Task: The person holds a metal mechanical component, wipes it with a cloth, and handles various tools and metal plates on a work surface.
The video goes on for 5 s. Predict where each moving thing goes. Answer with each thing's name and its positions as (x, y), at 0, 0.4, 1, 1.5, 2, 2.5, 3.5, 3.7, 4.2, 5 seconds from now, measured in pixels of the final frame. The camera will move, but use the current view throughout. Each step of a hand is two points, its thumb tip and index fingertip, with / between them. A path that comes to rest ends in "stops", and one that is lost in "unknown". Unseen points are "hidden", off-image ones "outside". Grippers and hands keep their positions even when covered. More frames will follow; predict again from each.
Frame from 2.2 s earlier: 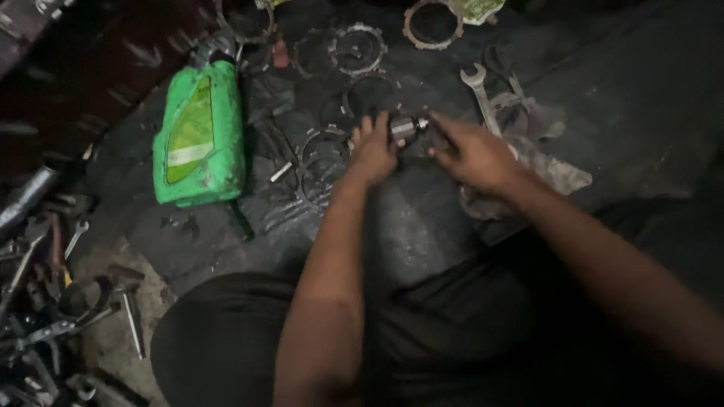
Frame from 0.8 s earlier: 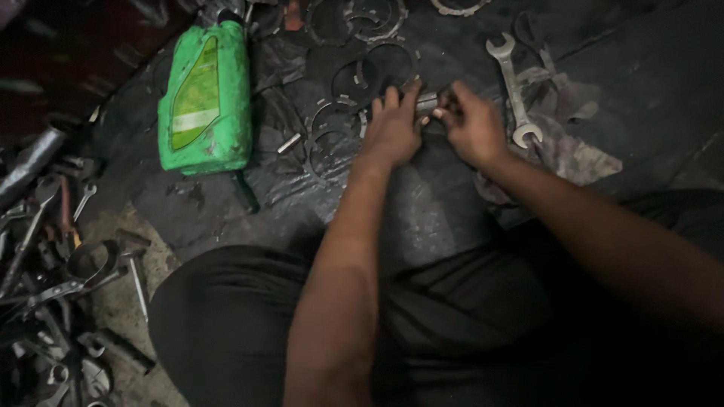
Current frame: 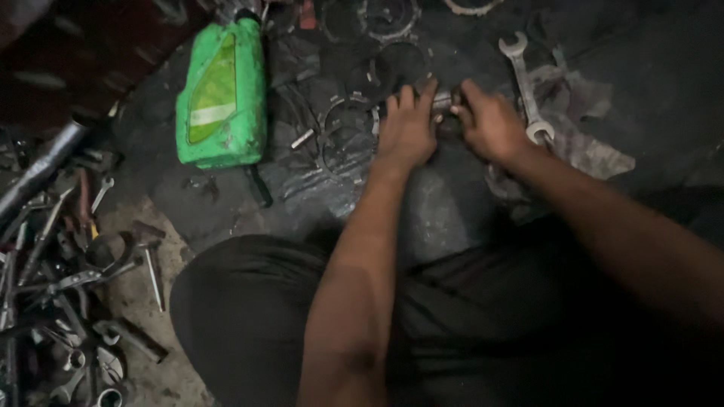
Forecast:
large silver open-end wrench: (526, 89) (526, 89) (529, 83) (579, 38) (501, 102) (494, 112) (569, 79) (556, 76) (535, 80) (489, 108)
metal shaft component: (438, 102) (440, 100) (444, 97) (441, 90) (438, 88) (441, 88) (443, 91) (447, 94) (448, 88) (442, 88)
left hand: (437, 122)/(432, 80) (439, 120)/(433, 79) (442, 115)/(432, 78) (444, 109)/(429, 83) (439, 102)/(425, 79) (439, 104)/(426, 81) (424, 115)/(432, 73) (442, 115)/(435, 70) (449, 111)/(436, 76) (427, 109)/(429, 78)
right hand: (454, 108)/(459, 94) (456, 120)/(466, 103) (520, 108)/(551, 96) (555, 82)/(575, 68) (504, 116)/(497, 135) (500, 128)/(506, 132) (563, 83)/(553, 95) (551, 81)/(542, 93) (531, 87)/(523, 107) (488, 123)/(484, 128)

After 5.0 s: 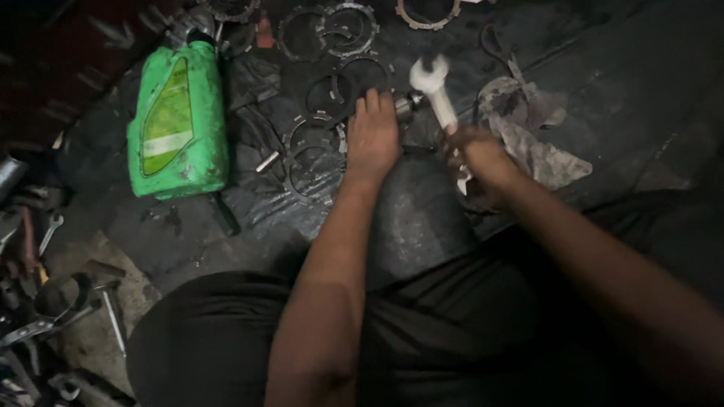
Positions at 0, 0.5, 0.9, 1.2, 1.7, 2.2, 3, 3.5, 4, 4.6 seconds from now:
large silver open-end wrench: (448, 122) (491, 104) (477, 93) (465, 109) (467, 110) (438, 132) (444, 128) (463, 127) (467, 104) (456, 126)
left hand: (389, 126)/(387, 96) (387, 123)/(385, 95) (386, 125)/(381, 94) (388, 135)/(378, 102) (408, 124)/(388, 93) (404, 126)/(387, 96) (405, 126)/(389, 94) (408, 118)/(386, 91) (405, 125)/(389, 92) (410, 127)/(390, 92)
right hand: (449, 136)/(446, 141) (481, 125)/(472, 138) (466, 113)/(462, 122) (456, 119)/(454, 126) (462, 112)/(457, 130) (440, 150)/(446, 157) (456, 151)/(462, 140) (463, 138)/(472, 153) (466, 112)/(475, 117) (452, 131)/(449, 96)

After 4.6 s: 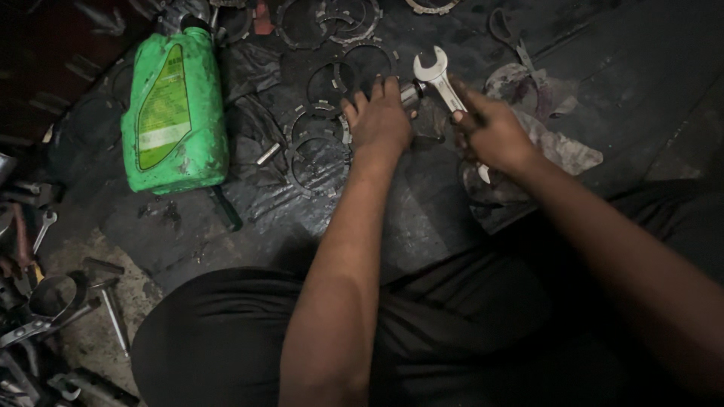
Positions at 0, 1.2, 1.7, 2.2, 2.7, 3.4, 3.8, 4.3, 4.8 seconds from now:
large silver open-end wrench: (459, 113) (464, 103) (472, 107) (454, 115) (455, 112) (467, 115) (502, 58) (488, 69) (449, 105)
left hand: (411, 114)/(390, 78) (410, 113)/(392, 77) (409, 119)/(393, 78) (400, 114)/(390, 77) (394, 104)/(389, 81) (396, 110)/(391, 79) (402, 111)/(391, 81) (392, 104)/(383, 79) (393, 103)/(384, 79)
right hand: (456, 119)/(452, 82) (460, 109)/(457, 89) (472, 119)/(481, 108) (483, 150)/(470, 112) (484, 138)/(468, 110) (466, 109)/(461, 114) (499, 66)/(498, 71) (479, 82)/(486, 78) (457, 121)/(453, 93)

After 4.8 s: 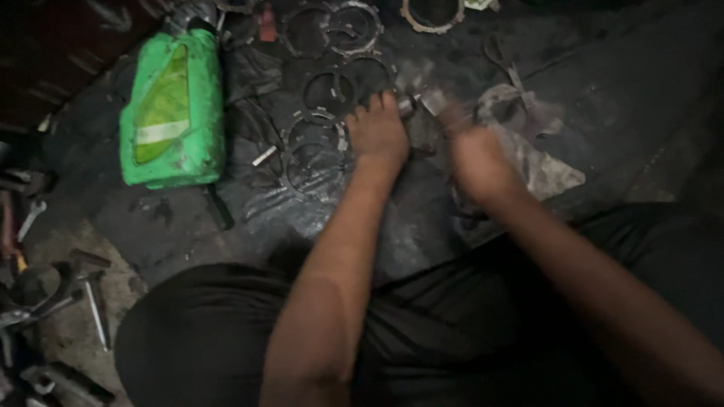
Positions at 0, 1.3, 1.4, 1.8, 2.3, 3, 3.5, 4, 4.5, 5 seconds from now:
large silver open-end wrench: (446, 122) (448, 127) (448, 129) (442, 132) (441, 132) (460, 96) (474, 91) (479, 94) (509, 107) (500, 115)
left hand: (394, 118)/(386, 94) (402, 127)/(387, 97) (405, 127)/(388, 96) (403, 127)/(389, 95) (402, 128)/(390, 96) (407, 126)/(389, 98) (402, 121)/(389, 97) stops
right hand: (453, 137)/(451, 112) (450, 135)/(447, 107) (450, 140)/(445, 111) (444, 143)/(433, 119) (444, 139)/(436, 111) (459, 114)/(468, 73) (478, 107)/(487, 69) (478, 108)/(500, 68) (503, 105)/(506, 77) (473, 143)/(465, 121)

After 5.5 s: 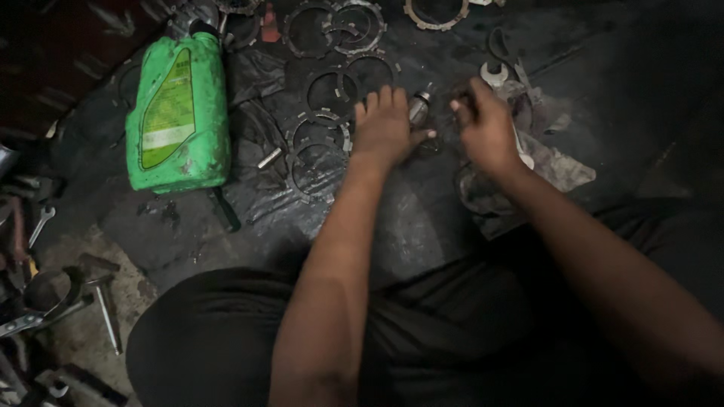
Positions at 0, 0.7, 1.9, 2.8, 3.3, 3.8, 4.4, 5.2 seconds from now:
left hand: (428, 138)/(401, 94) (420, 130)/(403, 96) (422, 133)/(404, 96) (425, 134)/(410, 94) (426, 132)/(406, 98) (421, 131)/(409, 99) (427, 132)/(410, 99) (416, 148)/(404, 111)
right hand: (452, 102)/(465, 85) (419, 120)/(432, 122) (421, 110)/(431, 114) (423, 115)/(430, 112) (425, 114)/(435, 115) (421, 117)/(435, 123) (424, 113)/(437, 119) (465, 79)/(479, 90)

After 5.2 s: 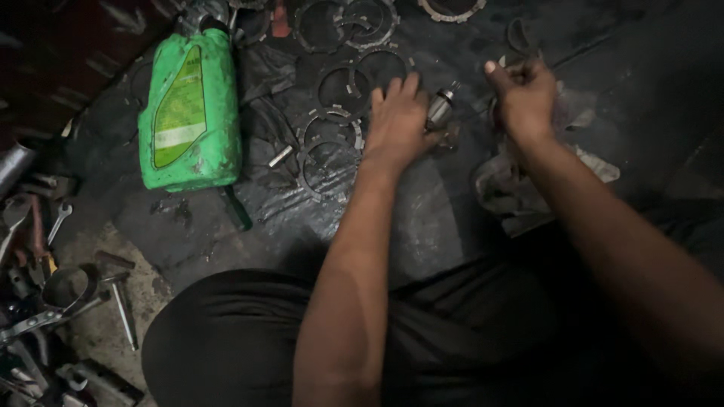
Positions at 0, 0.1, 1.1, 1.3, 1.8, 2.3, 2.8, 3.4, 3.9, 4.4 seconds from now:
left hand: (435, 142)/(424, 103) (432, 137)/(422, 99) (442, 131)/(422, 79) (444, 129)/(421, 77) (441, 131)/(420, 76) (442, 134)/(420, 77) (443, 135)/(420, 75) (443, 133)/(418, 73) (437, 136)/(424, 83) (443, 126)/(431, 83)
right hand: (489, 70)/(503, 81) (486, 73)/(501, 83) (448, 102)/(464, 98) (441, 109)/(454, 100) (448, 101)/(465, 89) (442, 110)/(458, 96) (441, 111)/(460, 116) (439, 107)/(454, 107) (447, 95)/(467, 100) (447, 100)/(463, 97)

